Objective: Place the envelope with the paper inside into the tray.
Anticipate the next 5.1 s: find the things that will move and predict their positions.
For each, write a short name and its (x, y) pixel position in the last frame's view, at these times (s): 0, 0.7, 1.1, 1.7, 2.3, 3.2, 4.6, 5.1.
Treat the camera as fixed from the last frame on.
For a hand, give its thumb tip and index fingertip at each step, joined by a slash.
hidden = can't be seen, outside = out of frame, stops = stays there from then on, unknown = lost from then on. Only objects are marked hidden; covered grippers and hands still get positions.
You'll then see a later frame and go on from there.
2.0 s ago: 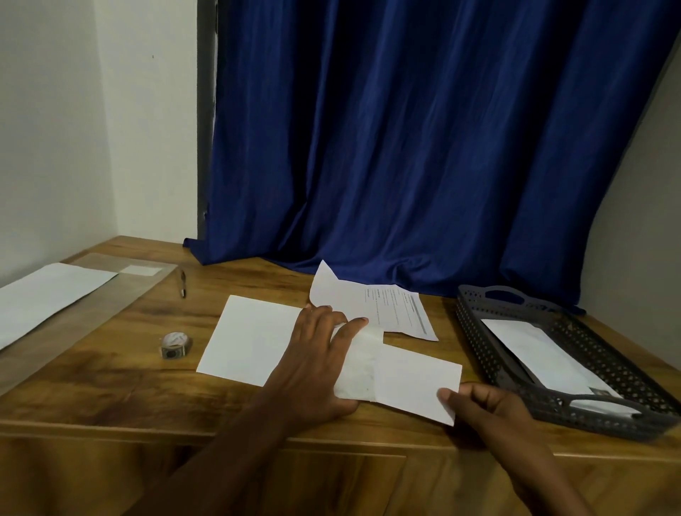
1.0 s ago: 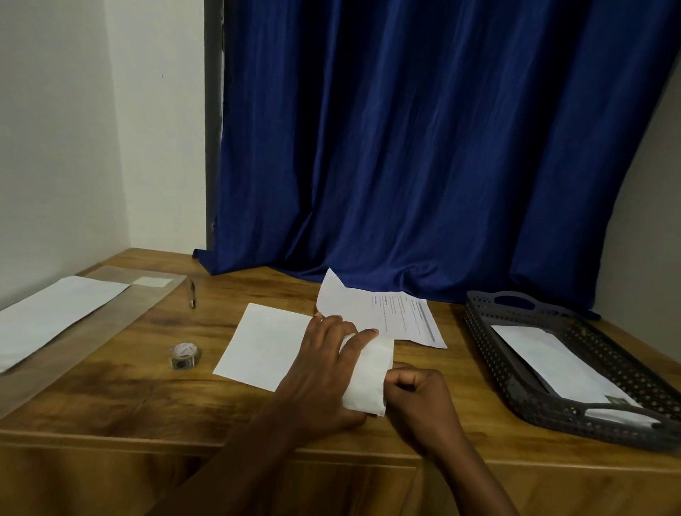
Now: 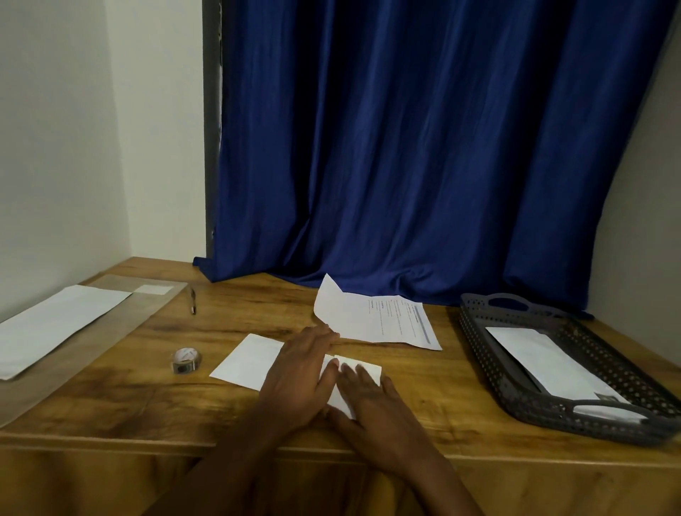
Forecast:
white envelope: (298, 375) (290, 411) (291, 412) (314, 393) (311, 398) stops
roll of stamps: (185, 360) (185, 360) (185, 360) (185, 360) (185, 360) (187, 360) (330, 360) (332, 366)
left hand: (340, 360)/(338, 332) (277, 476)/(298, 407) (221, 447)/(231, 402) (261, 367)/(243, 329) (276, 392)/(287, 362) (193, 370)/(203, 332) (328, 376)/(333, 341) (336, 381)/(340, 348)
right hand: (323, 405)/(335, 359) (332, 469)/(333, 397) (372, 435)/(355, 417) (370, 373)/(393, 341) (337, 405)/(343, 364) (348, 386)/(357, 355) (337, 366)/(335, 348) (350, 373)/(347, 370)

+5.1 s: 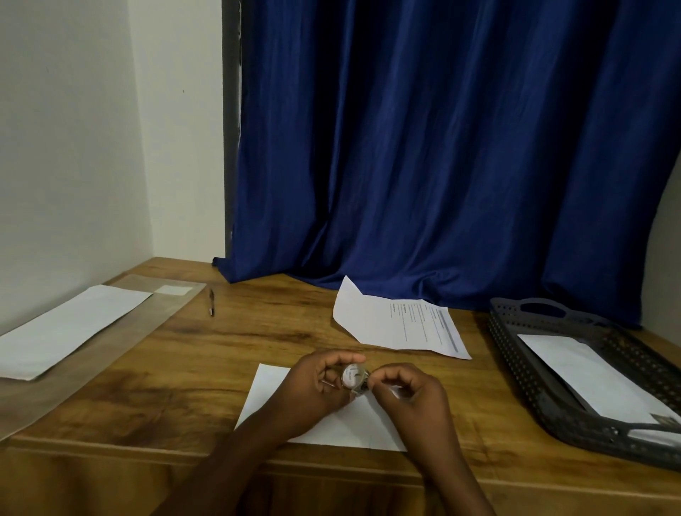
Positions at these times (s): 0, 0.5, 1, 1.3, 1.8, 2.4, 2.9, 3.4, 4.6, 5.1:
roll of stamps: (354, 377) (352, 371) (324, 341) (216, 344) (212, 359) stops
postage stamp: hidden (372, 375) (382, 370) (377, 377) (380, 374) (415, 376) (393, 391) (394, 396) (395, 400) (397, 402)
left hand: (358, 391)/(361, 356) (364, 383)/(355, 361) (331, 356)/(324, 328) (231, 346)/(221, 340) (248, 357)/(232, 317) (399, 418)/(390, 383) (404, 423)/(387, 372) (401, 426)/(392, 384) (399, 424)/(394, 396) (398, 421)/(402, 390)
right hand: (373, 383)/(370, 380) (380, 383)/(377, 376) (382, 377)/(383, 375) (376, 378)/(379, 380) (381, 375)/(381, 376) (411, 370)/(417, 374) (390, 385)/(392, 382) (389, 384)/(389, 385) (377, 382)/(396, 369) (380, 385)/(393, 370)

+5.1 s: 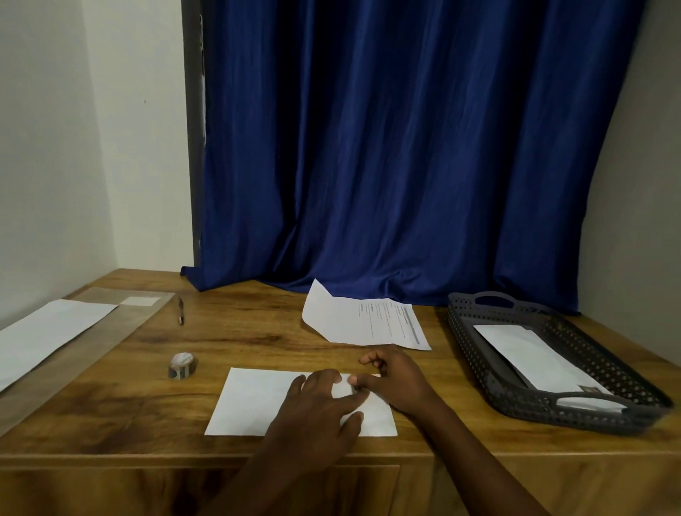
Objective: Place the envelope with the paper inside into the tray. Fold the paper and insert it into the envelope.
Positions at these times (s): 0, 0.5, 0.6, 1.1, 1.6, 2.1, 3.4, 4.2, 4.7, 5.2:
white envelope: (301, 403) (300, 403) (300, 403) (304, 397) (378, 364) (531, 313) (537, 362) stops
postage stamp: (360, 390) (357, 385) (357, 385) (357, 385) (426, 367) (573, 344) hidden hidden (588, 387) (588, 387)
printed sheet of paper: (365, 320) (365, 320) (365, 320) (365, 320) (365, 320) (365, 320) (365, 320) (364, 326) (345, 366) (343, 366)
left hand: (362, 409)/(367, 381) (369, 406)/(331, 336) (369, 404)/(331, 336) (371, 409)/(333, 337) (356, 389)/(313, 329) (443, 421)/(421, 377) (448, 418)/(422, 375) (304, 403)/(305, 383) (320, 383)/(319, 355) (312, 387)/(294, 355)
right hand: (347, 378)/(360, 364) (355, 347)/(352, 363) (338, 353)/(342, 367) (321, 376)/(326, 371) (383, 350)/(389, 347) (537, 308)/(544, 314) (469, 305)/(473, 305) (325, 360)/(336, 340) (321, 423)/(311, 398) (296, 372)/(296, 351)

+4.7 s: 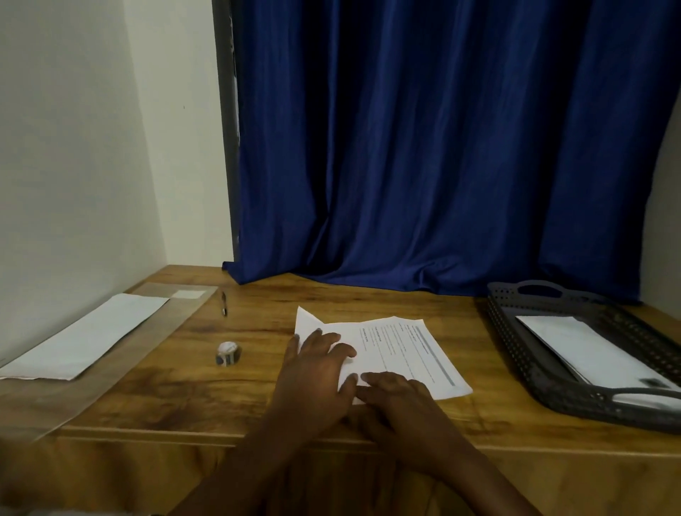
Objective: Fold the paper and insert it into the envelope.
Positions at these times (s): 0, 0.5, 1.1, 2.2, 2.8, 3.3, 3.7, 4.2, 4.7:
printed sheet of paper: (380, 356) (378, 357) (375, 359) (370, 359) (369, 360) (366, 356) (366, 354) (368, 354) (326, 365)
left hand: (356, 373)/(354, 345) (348, 376)/(330, 345) (347, 382)/(334, 346) (344, 381)/(332, 345) (345, 379)/(331, 346) (346, 379)/(332, 346) (344, 382)/(333, 345) (344, 382)/(333, 345) (287, 322)/(294, 317)
right hand: (358, 411)/(348, 386) (332, 362)/(332, 342) (372, 336)/(383, 318) (448, 350)/(461, 353) (456, 403)/(473, 387) (417, 373)/(446, 336) (455, 331)/(444, 331) (379, 374)/(383, 360) (332, 410)/(354, 361)

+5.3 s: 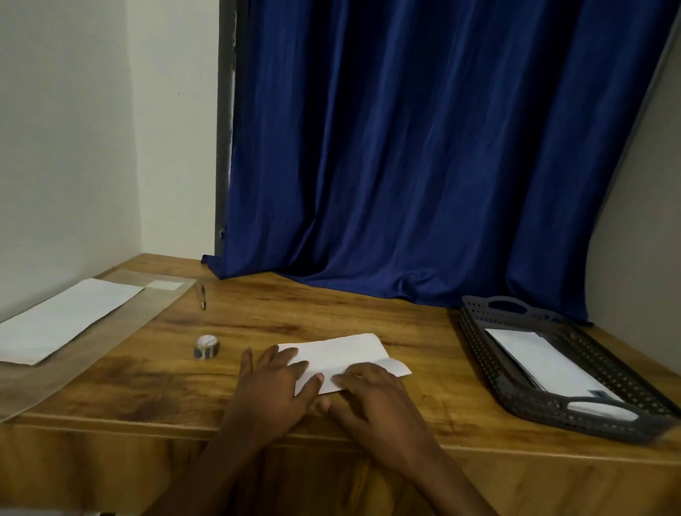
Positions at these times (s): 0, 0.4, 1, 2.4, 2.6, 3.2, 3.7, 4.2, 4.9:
printed sheet of paper: (335, 362) (343, 369) (337, 372) (347, 377) (344, 381) (345, 378) (349, 375) (359, 374) (362, 379)
left hand: (319, 374)/(309, 358) (314, 385)/(314, 353) (314, 385)/(310, 349) (303, 369)/(294, 340) (304, 373)/(298, 348) (348, 396)/(341, 362) (348, 419)/(346, 364) (350, 405)/(331, 356) (348, 402)/(326, 358)
right hand: (326, 399)/(332, 372) (326, 377)/(329, 351) (354, 379)/(367, 348) (385, 375)/(397, 340) (382, 381)/(386, 350) (379, 378)/(372, 367) (313, 379)/(316, 352) (372, 388)/(384, 359) (379, 415)/(386, 370)

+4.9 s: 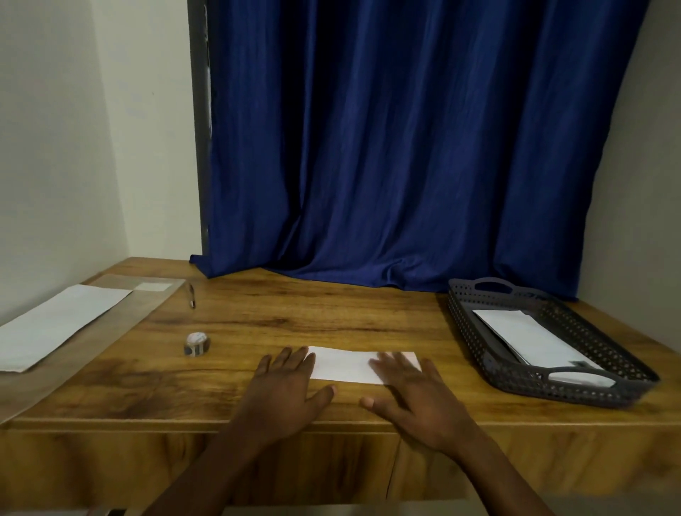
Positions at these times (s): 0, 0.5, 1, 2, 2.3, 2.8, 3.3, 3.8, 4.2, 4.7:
printed sheet of paper: (349, 365) (345, 403) (265, 353) (309, 363) (309, 374) (308, 377) (311, 377) (317, 380) (392, 398) (399, 404)
white envelope: (51, 322) (51, 322) (51, 322) (51, 322) (56, 323) (56, 314) (22, 217) (240, 252) (335, 319) (325, 337)
left hand: (334, 387)/(314, 347) (297, 402)/(303, 395) (242, 354)/(245, 345) (189, 327)/(197, 310) (69, 316)/(45, 306) (63, 327)/(37, 331) outside (224, 289)/(233, 280) (337, 355)/(347, 367) (374, 400)/(381, 309)
right hand: (366, 397)/(373, 355) (376, 413)/(363, 393) (269, 353)/(265, 348) (295, 346)/(303, 339) (295, 347)/(301, 354) (295, 340)/(302, 352) (300, 340)/(308, 335) (312, 338)/(300, 332) (384, 337)/(372, 344) (386, 355)/(382, 366)

